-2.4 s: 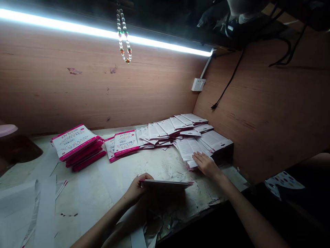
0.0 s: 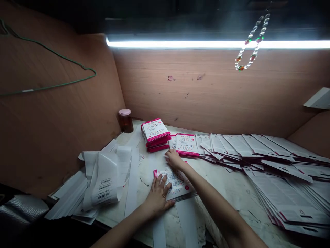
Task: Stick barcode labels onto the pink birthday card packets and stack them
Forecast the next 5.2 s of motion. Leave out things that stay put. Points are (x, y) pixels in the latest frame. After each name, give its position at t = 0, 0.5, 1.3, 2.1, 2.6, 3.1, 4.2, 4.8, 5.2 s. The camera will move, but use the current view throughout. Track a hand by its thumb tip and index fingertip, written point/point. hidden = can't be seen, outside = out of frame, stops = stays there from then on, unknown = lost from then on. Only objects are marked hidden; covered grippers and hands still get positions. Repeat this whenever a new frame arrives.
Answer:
left hand: (173, 204)/(172, 186) (173, 195)/(171, 180) (176, 209)/(176, 182) (176, 207)/(175, 179) (176, 192)/(175, 173) (177, 194)/(174, 170) (174, 191)/(174, 171) (177, 193)/(174, 169) (176, 195)/(175, 173)
right hand: (167, 160)/(166, 156) (172, 170)/(168, 166) (187, 221)/(181, 223) (172, 184)/(175, 184) (165, 186)/(163, 185) (151, 239)/(142, 233) (179, 189)/(182, 185) (174, 178)/(175, 168) (176, 189)/(176, 172)

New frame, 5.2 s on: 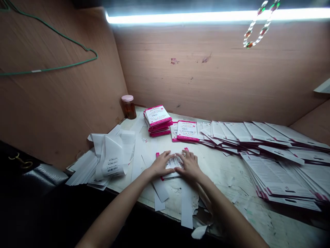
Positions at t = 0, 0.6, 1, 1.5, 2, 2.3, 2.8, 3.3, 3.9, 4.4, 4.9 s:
bundle of pink birthday card packets: (174, 165) (173, 160) (182, 130) (190, 128) stops
bundle of pink birthday card packets: hidden hidden hidden (276, 174) (276, 174) (275, 174) (274, 173) (258, 209) (258, 233) (259, 223) (256, 213)
left hand: (175, 171)/(175, 154) (157, 212)/(166, 193) (150, 203)/(156, 186) unknown
right hand: (175, 167)/(176, 153) (176, 170)/(166, 155) (193, 129)/(186, 128) (221, 166)/(219, 157) (280, 199)/(272, 180) (281, 198)/(272, 182) (288, 194)/(272, 181) (295, 243)/(274, 224) (255, 176)/(261, 164) (306, 225)/(302, 217) (264, 223)/(262, 215)

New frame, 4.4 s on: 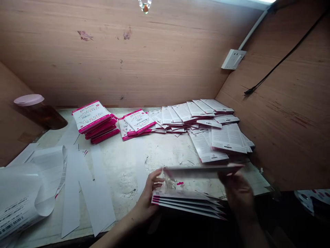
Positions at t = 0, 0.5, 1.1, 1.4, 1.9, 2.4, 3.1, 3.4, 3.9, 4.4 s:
bundle of pink birthday card packets: (187, 201) (186, 191) (139, 173) (140, 173) (138, 174) (141, 173) (140, 174) (142, 174) stops
left hand: (167, 198)/(163, 176) (163, 193)/(161, 189) (137, 197)/(136, 175) (138, 196)/(137, 175) (137, 193)/(136, 174) (138, 194)/(140, 172) (139, 184)/(137, 164) stops
right hand: (220, 179)/(218, 173) (198, 191)/(197, 183) (150, 164)/(154, 156) (138, 146)/(140, 141) (138, 169)/(135, 170) (145, 225)/(139, 220) (141, 169)/(143, 171) (124, 187)/(120, 186) outside outside

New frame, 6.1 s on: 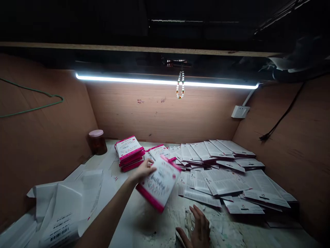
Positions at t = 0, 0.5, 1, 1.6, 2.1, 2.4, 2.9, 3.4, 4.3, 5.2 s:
bundle of pink birthday card packets: (159, 182) (163, 154) stops
barcode label backing sheet: (64, 214) (64, 214) (66, 216) (68, 220) (68, 216) (71, 218) (78, 219) (70, 226) (77, 218) (73, 213)
barcode label: hidden hidden hidden hidden hidden (50, 247) outside outside outside outside
left hand: (158, 170)/(156, 166) (161, 188)/(161, 170) (60, 212)/(49, 219) (56, 221)/(64, 215) (56, 222)/(58, 221) (63, 220)/(66, 217) (65, 213)/(73, 210) (68, 214)/(77, 208) (70, 209)/(74, 206) (73, 214)/(82, 207)

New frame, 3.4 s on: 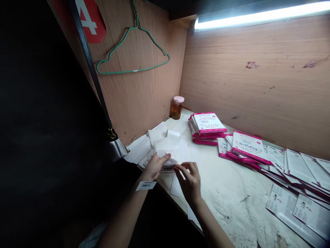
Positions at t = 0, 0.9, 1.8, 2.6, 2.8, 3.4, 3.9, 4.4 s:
barcode label backing sheet: (168, 161) (169, 158) (170, 154) (173, 154) (173, 156) (171, 151) stops
barcode label: (146, 185) (145, 179) (147, 184) (149, 176) (148, 179) (153, 183) (151, 176) (149, 170)
barcode label: hidden (161, 187) (143, 198) (146, 190) (145, 193) (149, 196) (148, 189) (147, 183)
barcode label: hidden hidden hidden (142, 208) (140, 211) (142, 213) (142, 206) (141, 200)
barcode label: hidden hidden hidden hidden hidden hidden (161, 203) (137, 219)
left hand: (172, 153)/(173, 152) (170, 150)/(170, 149) (176, 156)/(177, 154) (170, 147)/(170, 145) (171, 148)/(171, 146) (181, 154)/(180, 151) unknown
right hand: (178, 168)/(175, 164) (170, 187)/(173, 191) (183, 164)/(179, 160) (147, 208)/(152, 206) (165, 193)/(167, 184) (186, 162)/(183, 158) (167, 200)/(172, 201) (172, 185)/(174, 175)

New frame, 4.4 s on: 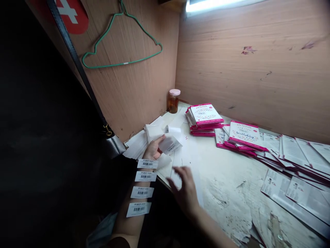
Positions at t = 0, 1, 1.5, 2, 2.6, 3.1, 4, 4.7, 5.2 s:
barcode label backing sheet: (169, 144) hidden hidden (197, 148) (197, 148) (163, 142) (154, 144) stops
barcode label: (147, 164) hidden hidden hidden (186, 177) (149, 157) (198, 202) (200, 198) (200, 196)
barcode label: (146, 176) hidden hidden hidden hidden (147, 168) hidden hidden hidden
barcode label: (142, 192) hidden hidden hidden hidden (142, 179) (179, 221) (182, 220) (183, 218)
barcode label: (139, 209) hidden hidden hidden (177, 204) (136, 194) (167, 228) (170, 226) (170, 225)
white paper strip: hidden hidden hidden hidden hidden (192, 168) (229, 208) (225, 200) (223, 196)
white paper strip: hidden hidden hidden hidden hidden hidden (253, 206) (249, 214) (239, 205)
right hand: (170, 176)/(172, 166) (169, 151)/(169, 154) (183, 174)/(189, 161) outside (269, 205)/(277, 188) (185, 210)/(184, 183) (227, 238)/(235, 214) (242, 209)/(246, 214) (241, 207)/(245, 202)

